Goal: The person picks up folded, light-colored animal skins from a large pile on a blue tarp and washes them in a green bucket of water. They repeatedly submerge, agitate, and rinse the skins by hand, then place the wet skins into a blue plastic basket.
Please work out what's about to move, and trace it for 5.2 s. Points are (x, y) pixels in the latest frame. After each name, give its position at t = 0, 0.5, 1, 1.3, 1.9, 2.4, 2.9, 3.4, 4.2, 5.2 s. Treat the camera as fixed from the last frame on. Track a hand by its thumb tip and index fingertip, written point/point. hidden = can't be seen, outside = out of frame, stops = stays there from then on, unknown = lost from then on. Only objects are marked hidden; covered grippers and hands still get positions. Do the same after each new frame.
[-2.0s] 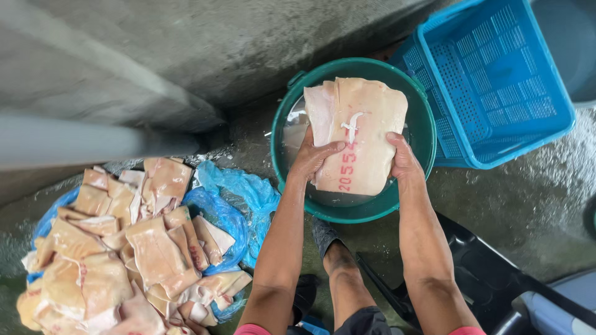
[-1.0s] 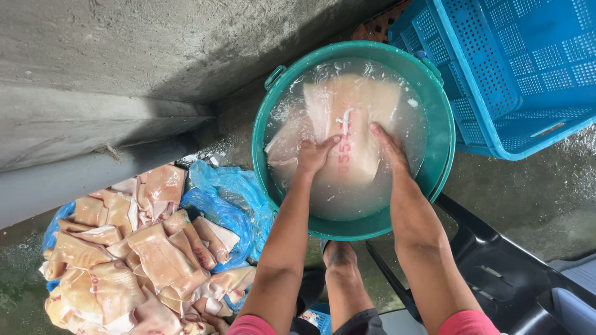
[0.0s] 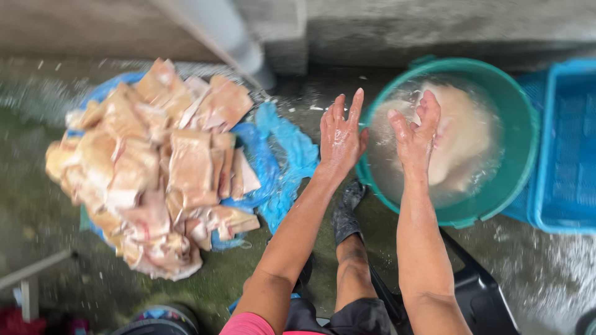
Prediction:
crumpled bundle of pale skins: (223, 221) (223, 221) (223, 221) (223, 221) (224, 232) (172, 236) (169, 226) (203, 187) (221, 203) (210, 196)
left hand: (364, 132)/(358, 90) (184, 201)/(138, 191) (157, 248)/(159, 251) (179, 244)/(149, 250) (206, 234)/(196, 232) (172, 245)/(157, 238) (139, 261)/(117, 265) (176, 225)/(156, 222) (202, 219)/(187, 212) (234, 220)/(216, 214)
right hand: (390, 115)/(429, 93) (195, 179)/(204, 146) (166, 228)/(173, 224) (191, 235)/(194, 227) (202, 235)/(200, 233) (154, 250)/(141, 241) (221, 235)/(218, 231) (237, 176)/(246, 166) (225, 185)/(220, 179) (223, 208)/(227, 204)

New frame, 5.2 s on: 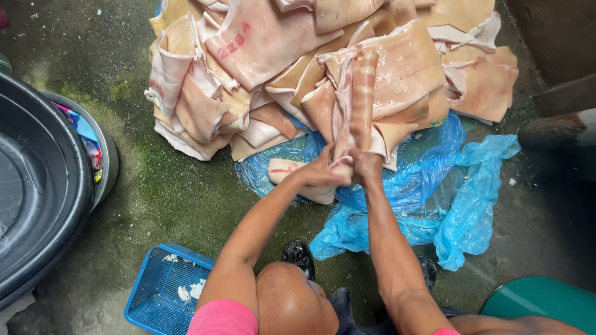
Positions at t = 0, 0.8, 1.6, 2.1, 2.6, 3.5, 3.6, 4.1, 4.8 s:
crumpled bundle of pale skins: (352, 126) (421, 84) outside outside outside outside stops
flat pale skin with red blotches: (484, 86) (484, 86) (484, 86) (484, 86) (484, 86) (484, 86) (484, 86) (484, 86) (468, 114)
left hand: (345, 177)/(330, 143) (417, 129)/(410, 45) outside outside outside outside outside/(590, 105) (471, 117)/(457, 88) (451, 116)/(435, 92)
right hand: (351, 151)/(352, 154) (467, 84)/(481, 55) unknown

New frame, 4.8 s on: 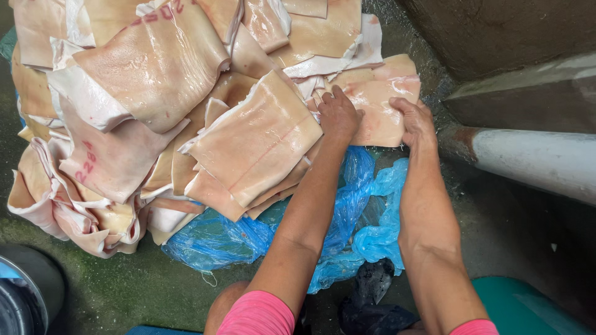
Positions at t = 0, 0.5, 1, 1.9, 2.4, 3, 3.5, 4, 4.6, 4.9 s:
flat pale skin with red blotches: (380, 108) (390, 115) (442, 99) hidden hidden outside outside outside outside outside
left hand: (363, 116)/(336, 92) (357, 114)/(336, 92) outside/(317, 36) unknown
right hand: (393, 102)/(395, 96) (409, 117)/(410, 97) (537, 97)/(542, 12) unknown

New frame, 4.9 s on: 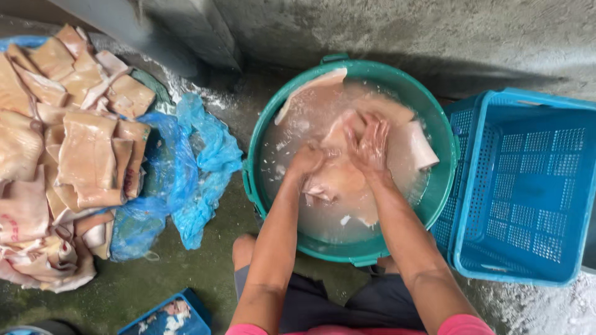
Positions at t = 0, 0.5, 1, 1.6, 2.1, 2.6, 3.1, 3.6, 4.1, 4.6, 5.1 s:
flat pale skin with red blotches: (340, 172) (340, 160) (347, 161) (365, 138) (349, 151) (343, 145) (329, 143) (347, 135) (341, 160) (347, 160) (351, 165)
left hand: (337, 149)/(330, 136) (328, 141)/(321, 133) (345, 161)/(325, 121) (329, 147)/(340, 131) (346, 150)/(322, 131) (320, 157)/(322, 145) (335, 148)/(336, 149) (338, 149)/(328, 138) (326, 143)/(327, 138) (336, 152)/(338, 147) (323, 147)/(329, 137)
right hand: (347, 130)/(364, 113) (343, 176)/(335, 136) (358, 150)/(352, 142) (407, 134)/(405, 125) (353, 189)/(352, 184) (327, 158)/(326, 134) (324, 150)/(329, 126) (363, 125)/(364, 114) (343, 148)/(352, 143) (371, 117)/(365, 115) (365, 162)/(361, 150)

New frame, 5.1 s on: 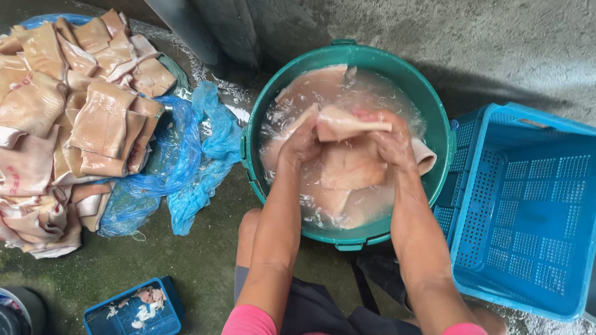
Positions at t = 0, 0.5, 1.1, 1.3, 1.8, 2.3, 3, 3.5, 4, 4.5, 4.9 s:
flat pale skin with red blotches: (352, 140) (338, 151) (335, 123) (332, 114) (341, 118) (304, 139) (339, 122) (337, 123) (331, 141) (337, 139) (349, 120)
left hand: (327, 117)/(335, 112) (336, 141)/(343, 139) (337, 121)/(339, 121) (332, 116)/(334, 114) (340, 128)/(334, 126) (349, 144)/(342, 137) (362, 163)/(354, 140) (335, 142)/(320, 138) (324, 129)/(315, 130) (343, 130)/(341, 123) (339, 121)/(338, 110)
right hand: (366, 138)/(364, 123) (332, 128)/(333, 108) (345, 115)/(354, 107) (329, 132)/(334, 118) (334, 126)/(338, 118) (302, 118)/(308, 110) (382, 103)/(386, 101) (333, 126)/(335, 109) (344, 116)/(351, 105) (354, 114)/(361, 106) (375, 145)/(382, 136)

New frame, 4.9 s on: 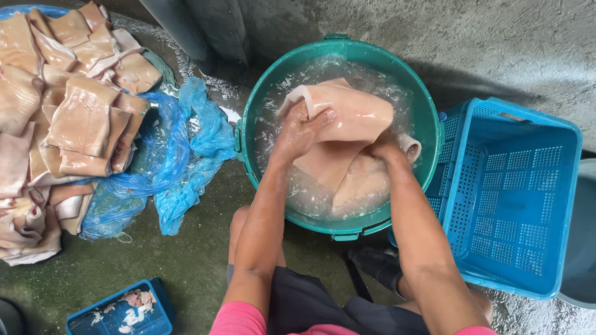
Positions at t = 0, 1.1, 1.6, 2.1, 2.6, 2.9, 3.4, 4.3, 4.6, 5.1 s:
flat pale skin with red blotches: (340, 116) (318, 118) (306, 129) (323, 141) (365, 94) (382, 90) (427, 91) outside (553, 205) (467, 167)
left hand: (331, 118)/(330, 106) (298, 117)/(303, 118) (277, 114)/(290, 112) (311, 144)/(300, 138) (346, 99)/(340, 64) (365, 90)/(356, 59) (435, 101)/(420, 69) outside (547, 195)/(531, 184) (459, 158)/(442, 154)
right hand: (366, 141)/(371, 131) (340, 101)/(349, 84) (322, 159)/(318, 138) (330, 133)/(324, 133) (390, 104)/(392, 78) (403, 115)/(438, 55) (479, 119)/(495, 88) outside (572, 210)/(584, 203) (482, 161)/(486, 154)

